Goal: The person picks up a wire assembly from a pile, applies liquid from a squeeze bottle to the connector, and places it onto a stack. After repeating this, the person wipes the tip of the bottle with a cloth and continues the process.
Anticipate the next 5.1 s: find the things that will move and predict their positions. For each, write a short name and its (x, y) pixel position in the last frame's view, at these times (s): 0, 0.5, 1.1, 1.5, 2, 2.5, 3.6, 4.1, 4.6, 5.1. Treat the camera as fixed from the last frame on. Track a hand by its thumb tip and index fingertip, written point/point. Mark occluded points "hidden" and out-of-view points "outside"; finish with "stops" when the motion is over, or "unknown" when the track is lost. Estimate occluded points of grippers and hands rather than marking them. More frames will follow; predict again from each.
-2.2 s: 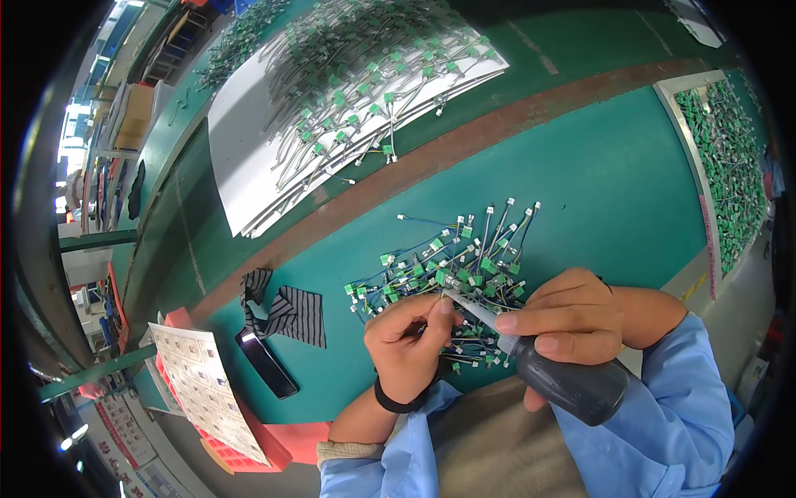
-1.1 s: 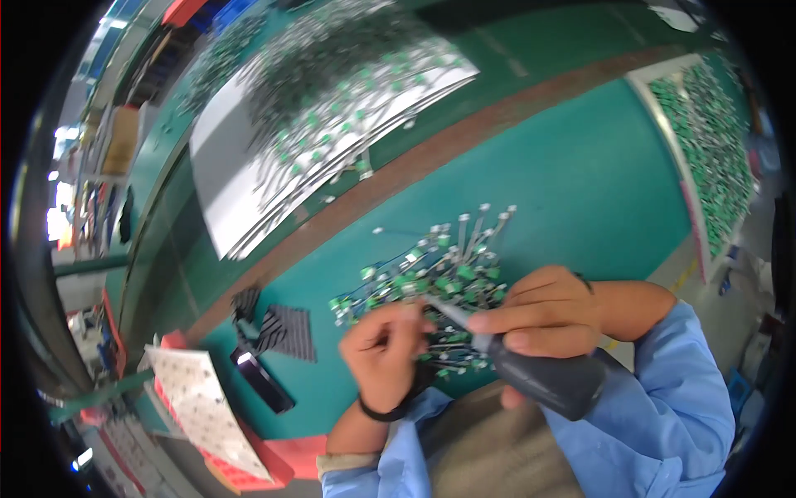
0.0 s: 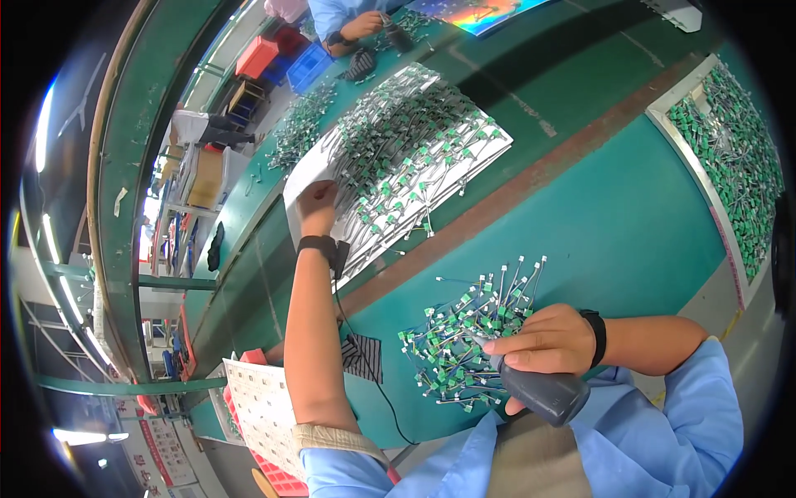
dark squeeze bottle with gray nozzle: (537, 385) (544, 365) (539, 341) (525, 317) (508, 356) (510, 334) (541, 380) stops
wire assembly with green board: hidden hidden (463, 301) (480, 322) (478, 350) (487, 340) (458, 324) stops
left hand: (333, 186)/(330, 183) (401, 256)/(401, 237) (453, 314)/(458, 300) (473, 342)/(470, 328) (483, 357)/(489, 344) (489, 346)/(491, 341) (457, 332)/(465, 334) stops
right hand: (509, 405)/(515, 361) (512, 394)/(530, 357) (508, 361)/(520, 330) (505, 332)/(503, 312) (503, 364)/(483, 362) (501, 343)/(487, 326) (513, 411)/(516, 352) stops

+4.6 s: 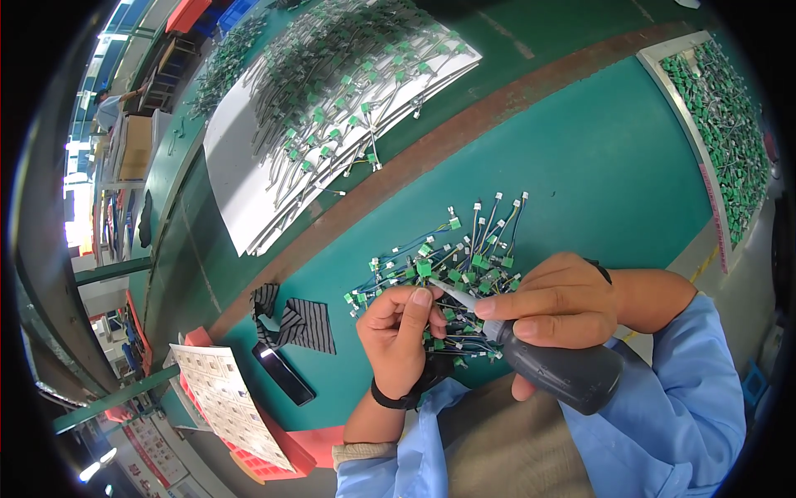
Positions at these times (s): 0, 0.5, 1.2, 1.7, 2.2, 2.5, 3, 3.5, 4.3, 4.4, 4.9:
dark squeeze bottle with gray nozzle: (553, 360) (550, 356) (561, 363) (557, 361) (557, 359) (570, 354) (518, 296) (562, 363) stops
wire assembly with green board: (423, 283) (423, 283) (425, 283) (425, 284) (425, 284) (429, 287) (474, 307) (433, 286) stops
left hand: (421, 294)/(433, 295) (417, 295)/(434, 295) (419, 296)/(433, 295) (423, 295)/(431, 300) (420, 294)/(433, 298) (419, 297)/(442, 304) (461, 310)/(476, 310) (429, 298)/(449, 297) stops
right hand: (514, 395)/(526, 329) (511, 391)/(523, 325) (522, 398)/(538, 334) (520, 395)/(532, 332) (519, 393)/(530, 331) (523, 379)/(544, 344) (489, 317)/(489, 287) (525, 402)/(533, 336) (522, 396)/(530, 330) unknown

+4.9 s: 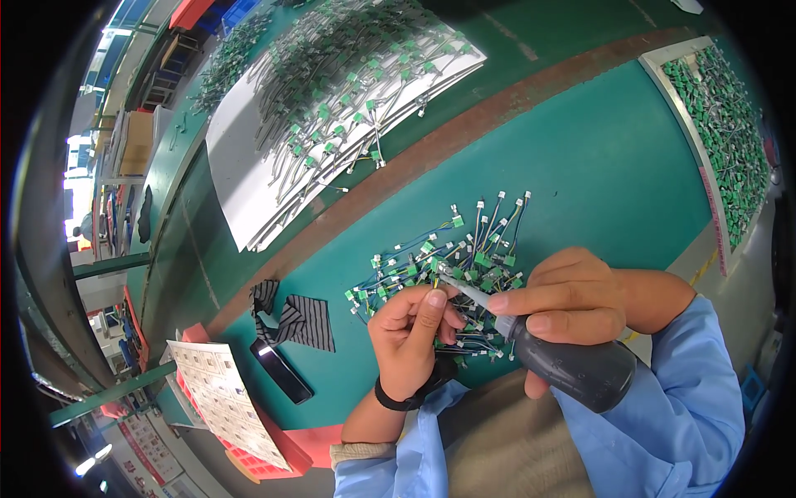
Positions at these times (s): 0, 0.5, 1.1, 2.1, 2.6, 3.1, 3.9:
dark squeeze bottle with gray nozzle: (566, 356) (562, 354) (558, 332) (560, 315) (544, 304) (534, 302) (532, 252)
gray and black striped cloth: (291, 319) (291, 319) (291, 319) (291, 319) (343, 279) (397, 267) (401, 285)
wire assembly with green board: (435, 284) (424, 281) (249, 140) hidden hidden hidden hidden
left hand: (436, 296)/(449, 295) (424, 293)/(442, 292) (245, 143)/(248, 139) (231, 307)/(216, 287) (327, 279)/(338, 270) (384, 267)/(415, 244) (385, 287)/(390, 254)
right hand: (526, 393)/(538, 326) (518, 391)/(530, 321) (513, 363)/(529, 300) (521, 355)/(545, 290) (498, 312)/(520, 297) (513, 356)/(493, 290) (540, 284)/(508, 204)

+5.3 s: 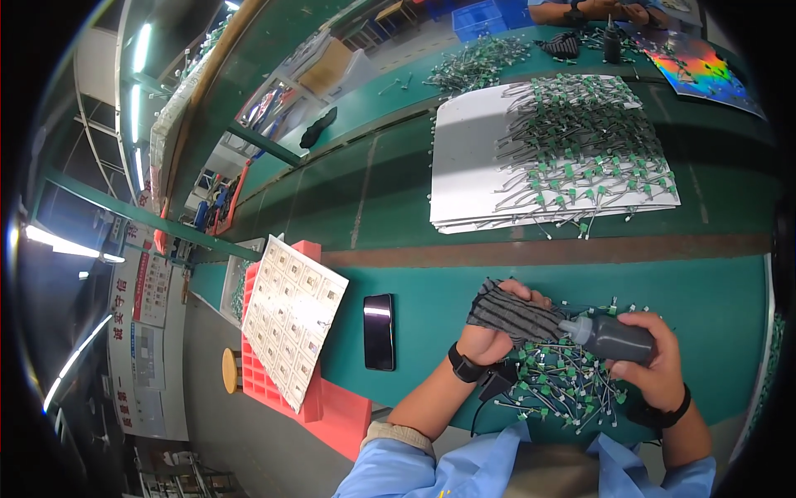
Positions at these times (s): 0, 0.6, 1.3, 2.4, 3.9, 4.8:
dark squeeze bottle with gray nozzle: (611, 337) (649, 317) (647, 318) (655, 307) (664, 317) (621, 357)
gray and black striped cloth: (512, 312) (411, 293) (452, 276) stops
wire assembly with green board: hidden hidden hidden (614, 354) (572, 370) (603, 395)
left hand: (508, 298)/(523, 284) (379, 270)/(384, 249) (464, 313)/(470, 291) (608, 354)/(623, 307) (577, 360)/(580, 367) (588, 392)/(598, 386)
right hand: (620, 359)/(625, 317) (676, 324)/(644, 298) (679, 321)/(643, 298) (655, 341)/(661, 278) (654, 347)/(671, 292) (603, 388)/(621, 361)

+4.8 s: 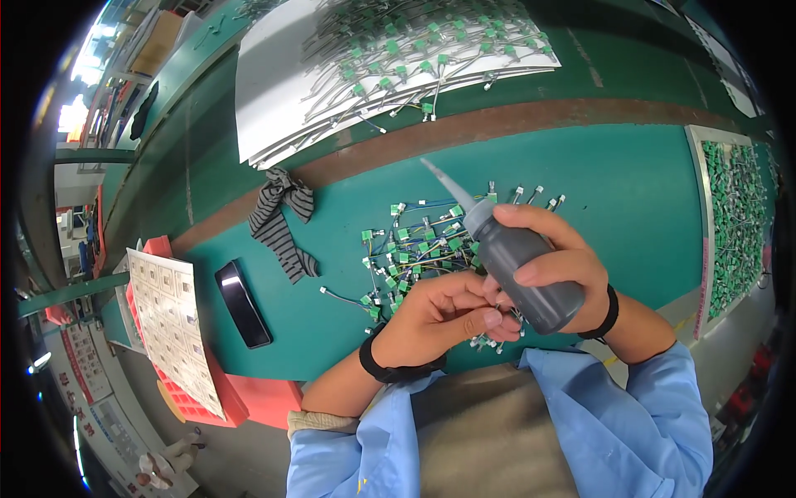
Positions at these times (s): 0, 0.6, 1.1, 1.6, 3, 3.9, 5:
dark squeeze bottle with gray nozzle: (520, 264) (578, 336) (572, 325) (573, 326) (571, 326) (574, 323) (576, 333)
wire assembly with green board: (510, 316) (440, 253) (443, 256) (442, 255) (444, 255) (444, 254) (432, 240)
left hand: (489, 312)/(501, 302) (435, 263)/(438, 256) (441, 264)/(444, 260) (441, 263)/(442, 260) (440, 267)/(445, 259) (439, 267)/(446, 258) (427, 251)/(444, 259)
right hand: (508, 305)/(521, 275) (542, 387)/(615, 313) (536, 378)/(601, 301) (537, 377)/(601, 306) (535, 378)/(600, 304) (537, 377)/(604, 298) (541, 385)/(606, 309)

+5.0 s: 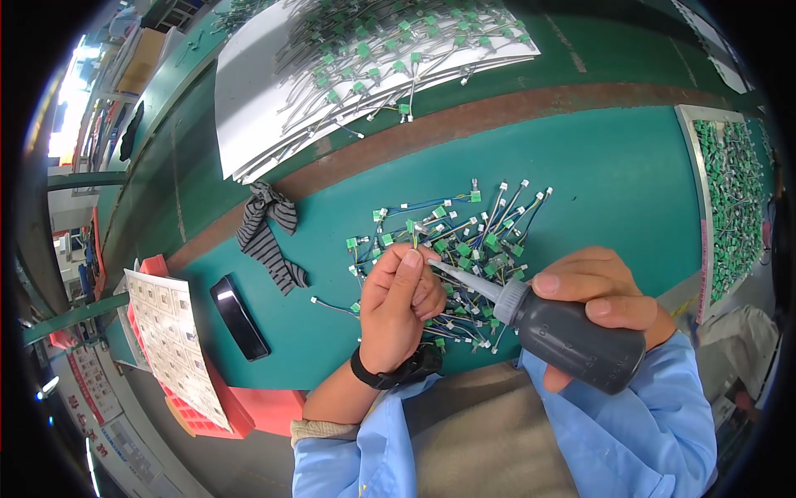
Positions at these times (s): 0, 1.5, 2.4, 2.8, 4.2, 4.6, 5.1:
dark squeeze bottle with gray nozzle: (566, 335) (556, 327) (557, 326) (554, 328) (565, 295) (577, 273) (582, 270)
left hand: (411, 257)/(429, 263) (425, 269)/(435, 273) (424, 268)/(437, 274) (417, 268)/(435, 275) (268, 35)/(267, 26) (416, 250)/(429, 223) (399, 254)/(393, 234)
right hand: (534, 389)/(595, 310) (524, 381)/(583, 305) (531, 379)/(589, 301) (526, 379)/(581, 301) (527, 342)/(599, 257) (543, 332)/(605, 246) (552, 328)/(611, 238)

